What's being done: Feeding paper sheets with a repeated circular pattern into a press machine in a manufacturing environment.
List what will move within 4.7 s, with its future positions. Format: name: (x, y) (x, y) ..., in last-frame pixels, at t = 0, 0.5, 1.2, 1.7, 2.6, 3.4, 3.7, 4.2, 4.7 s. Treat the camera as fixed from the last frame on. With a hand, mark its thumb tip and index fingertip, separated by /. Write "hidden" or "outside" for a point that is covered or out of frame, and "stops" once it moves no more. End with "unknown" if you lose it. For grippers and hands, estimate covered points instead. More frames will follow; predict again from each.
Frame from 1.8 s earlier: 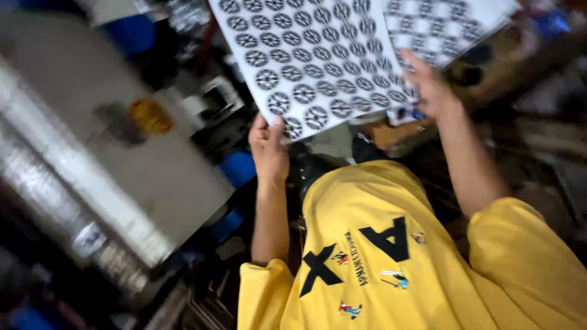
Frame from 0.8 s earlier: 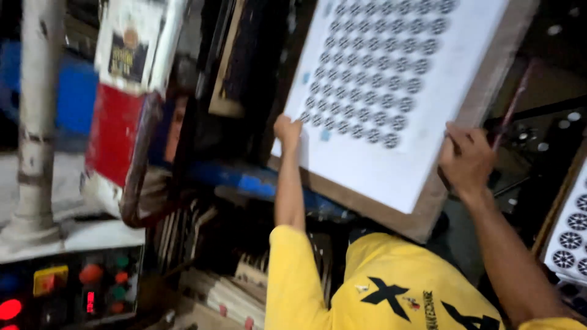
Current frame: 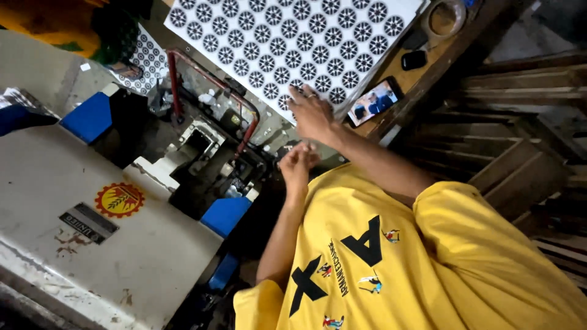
white sheet with black wheel pattern: (293, 32) (279, 60) (149, 166) (143, 186) hidden (94, 265) hidden hidden hidden
white sheet with black wheel pattern: hidden hidden (283, 131) (283, 131) (287, 40) (156, 177) (130, 191) (141, 195) hidden
white sheet with black wheel pattern: hidden hidden hidden hidden hidden (246, 70) (246, 70) (246, 70) (281, 45)
left hand: (306, 147)/(310, 145) (266, 134)/(264, 123) (176, 220)/(185, 220) (173, 250)/(174, 251) (294, 129)/(301, 131) (181, 234)/(188, 225) (170, 221)/(175, 220) (170, 248)/(168, 250) (301, 174)/(300, 167)
right hand: (304, 123)/(290, 99) (371, 46)/(376, 13) (199, 145)/(186, 136) (199, 178)/(188, 175) (299, 123)/(301, 118) (254, 117)/(238, 107) (190, 159)/(175, 148) (204, 183)/(187, 184) (308, 132)/(298, 99)

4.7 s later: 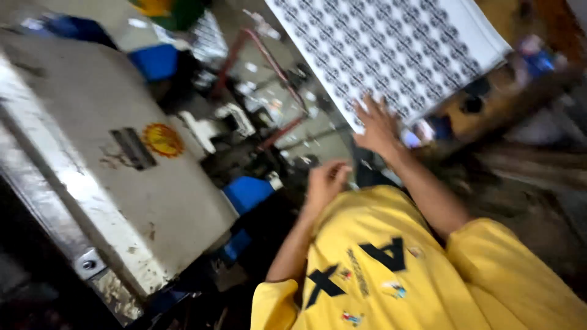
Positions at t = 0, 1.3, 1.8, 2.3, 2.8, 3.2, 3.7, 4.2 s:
white sheet with black wheel pattern: (381, 46) (119, 140) (77, 182) (35, 225) (35, 225) (35, 225) (35, 225) hidden
white sheet with black wheel pattern: hidden (365, 38) (365, 38) (365, 38) (365, 38) (366, 20) (248, 57) (187, 115)
left hand: (346, 170)/(346, 164) (194, 175)/(203, 174) (171, 185)/(173, 189) (240, 179)/(242, 175) (339, 129)/(329, 122) (358, 104)/(363, 103) (222, 155)/(230, 153) (176, 179)/(180, 182)
right hand: (357, 138)/(359, 105) (276, 89)/(268, 76) (229, 129)/(222, 118) (354, 95)/(354, 64) (341, 122)/(334, 95) (387, 87)/(393, 60) (327, 76)/(313, 70) (228, 126)/(219, 106)

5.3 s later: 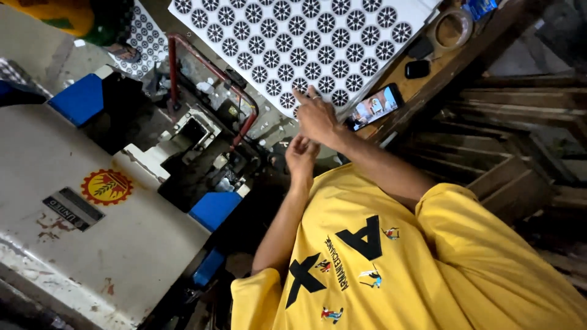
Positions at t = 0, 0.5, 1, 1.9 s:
white sheet with black wheel pattern: (298, 41) (304, 74) (167, 152) (64, 241)
left hand: (313, 142)/(306, 131) (305, 116)/(322, 117) (200, 157)/(207, 153) (157, 278)/(160, 271)
right hand: (306, 124)/(304, 118) (345, 74)/(352, 60) unknown

